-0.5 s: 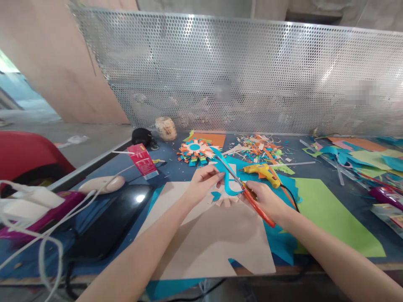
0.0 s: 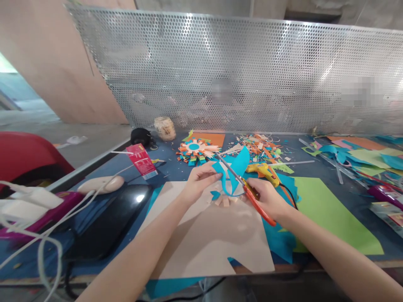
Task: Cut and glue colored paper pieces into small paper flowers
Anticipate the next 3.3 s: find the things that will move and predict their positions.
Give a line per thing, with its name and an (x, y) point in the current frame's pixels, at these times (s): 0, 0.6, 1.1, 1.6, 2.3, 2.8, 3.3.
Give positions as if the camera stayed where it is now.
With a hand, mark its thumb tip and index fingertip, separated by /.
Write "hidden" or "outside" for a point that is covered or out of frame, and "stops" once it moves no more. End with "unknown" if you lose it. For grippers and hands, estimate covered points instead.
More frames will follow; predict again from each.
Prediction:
red and yellow handled scissors: (247, 188) (251, 181) (256, 174) (238, 195) (234, 201) (233, 203) (232, 206)
small blue paper sheet: (239, 163) (232, 166) (201, 136) (226, 141) (251, 146) stops
blue paper strip: (224, 179) hidden hidden hidden (239, 150) (236, 139) (237, 176)
left hand: (223, 176)/(221, 180) (224, 173)/(222, 178) (193, 147)/(190, 150) unknown
right hand: (241, 195)/(253, 197) (242, 189)/(248, 187) (247, 178)/(252, 184) (237, 201)/(243, 194) (236, 207)/(239, 198) (234, 215)/(237, 195) (232, 206)/(241, 202)

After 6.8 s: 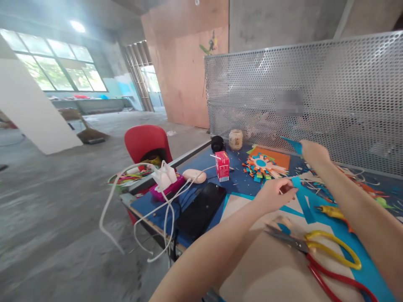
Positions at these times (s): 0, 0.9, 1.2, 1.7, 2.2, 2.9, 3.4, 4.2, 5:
small blue paper sheet: (294, 145) (283, 163) stops
blue paper strip: (296, 184) (306, 196) (315, 215) (315, 215) (321, 219) (321, 216) (322, 213) (319, 217) (297, 191)
left hand: (298, 191)/(293, 196) (306, 196)/(297, 196) (315, 204)/(303, 204) (322, 225)/(313, 222) (319, 212)/(314, 215) (317, 210)/(312, 214) (316, 205)/(311, 209) (316, 224)/(314, 218) (301, 192)/(294, 191)
right hand: (296, 152)/(297, 147) (311, 214)/(313, 220) (329, 228)/(316, 225) (320, 228)/(331, 244) (323, 229)/(342, 248) (327, 227)/(333, 242) (329, 225)/(333, 239) (332, 220)/(328, 219) (322, 256)/(315, 241)

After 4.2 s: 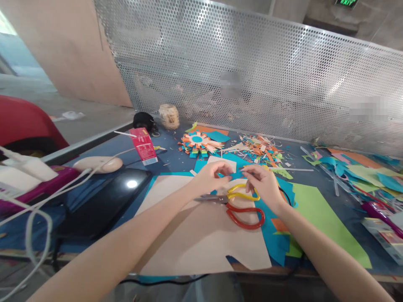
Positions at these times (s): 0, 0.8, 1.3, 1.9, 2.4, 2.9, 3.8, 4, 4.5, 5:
red and yellow handled scissors: (229, 202) (228, 202) (228, 202) (248, 180) (245, 183) (243, 188) (255, 181) (254, 181) (252, 181) (245, 186)
blue paper strip: (236, 174) (220, 157) (216, 153) (203, 143) (222, 157) (224, 162) (238, 177) (237, 177) (228, 165) (226, 163)
left hand: (233, 179)/(233, 176) (222, 156)/(220, 158) (218, 152)/(214, 154) (205, 142)/(200, 143) (224, 158)/(217, 158) (227, 161)/(218, 162) (239, 176)/(233, 176) (234, 169)/(231, 173) (220, 156)/(218, 158) (218, 154)/(214, 158)
right hand: (242, 173)/(242, 174) (237, 202)/(235, 193) (243, 212)/(239, 201) (243, 186)/(249, 180) (238, 193)/(245, 189) (235, 198)/(243, 194) (238, 188)/(251, 182) (238, 189)/(251, 182) (237, 188)/(250, 183) (231, 197)/(244, 191)

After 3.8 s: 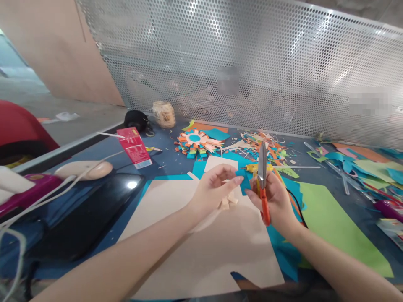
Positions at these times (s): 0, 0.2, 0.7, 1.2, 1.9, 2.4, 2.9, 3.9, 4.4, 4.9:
red and yellow handled scissors: (263, 185) (261, 185) (259, 184) (251, 190) (251, 191) (251, 191) (251, 191) (267, 173) (261, 181) (264, 176)
blue paper strip: (242, 180) (241, 180) (230, 167) (229, 165) (229, 167) (228, 167) (228, 166) (235, 174) (240, 180) (244, 181)
left hand: (243, 178)/(236, 179) (237, 171)/(234, 175) (221, 157)/(219, 159) (219, 155)/(214, 159) (219, 157)/(214, 159) (219, 156)/(214, 160) (221, 155)/(215, 160) (230, 164)/(227, 164) (238, 170)/(232, 174) (246, 185)/(237, 188)
right hand: (243, 192)/(257, 184) (242, 193)/(256, 184) (241, 192)/(256, 185) (235, 204)/(249, 195) (236, 204)/(249, 197) (236, 204)/(251, 198) (235, 204)/(251, 199) (250, 177)/(259, 176) (242, 194)/(254, 183) (248, 188)/(257, 179)

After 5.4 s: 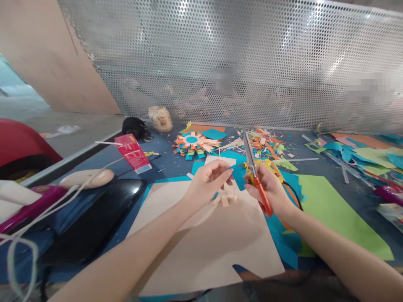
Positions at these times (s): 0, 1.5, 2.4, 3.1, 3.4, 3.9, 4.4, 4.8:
red and yellow handled scissors: (255, 175) (252, 178) (252, 178) (252, 178) (252, 178) (252, 177) (239, 198) (242, 204)
blue paper strip: (239, 176) (227, 154) (225, 154) (225, 154) (225, 154) (224, 154) (205, 148) (212, 164)
left hand: (234, 170)/(232, 173) (223, 161)/(222, 166) (221, 161)/(220, 166) (221, 161)/(219, 163) (222, 161)/(220, 163) (220, 160)/(219, 163) (209, 150)/(205, 153) (209, 168)/(210, 168)
right hand: (242, 188)/(253, 179) (239, 186)/(252, 181) (240, 186)/(254, 183) (240, 186)/(255, 185) (240, 187)/(256, 187) (241, 184)/(257, 186) (238, 201)/(244, 194) (249, 207)/(242, 196)

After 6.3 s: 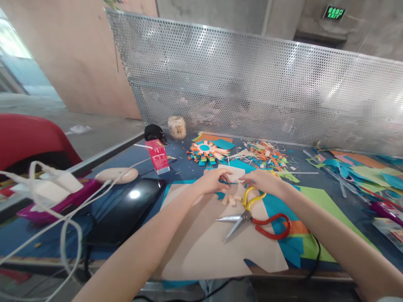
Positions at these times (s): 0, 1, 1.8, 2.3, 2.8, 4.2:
left hand: (230, 188)/(234, 176) (228, 181)/(232, 173) (226, 184)/(236, 178) (227, 177)/(235, 170) (229, 181)/(238, 174) (238, 183)/(248, 172)
right hand: (254, 183)/(237, 183) (246, 184)/(240, 185) (245, 183)/(240, 183) (248, 184)/(241, 178) (243, 183)/(239, 178) (256, 156)/(255, 154)

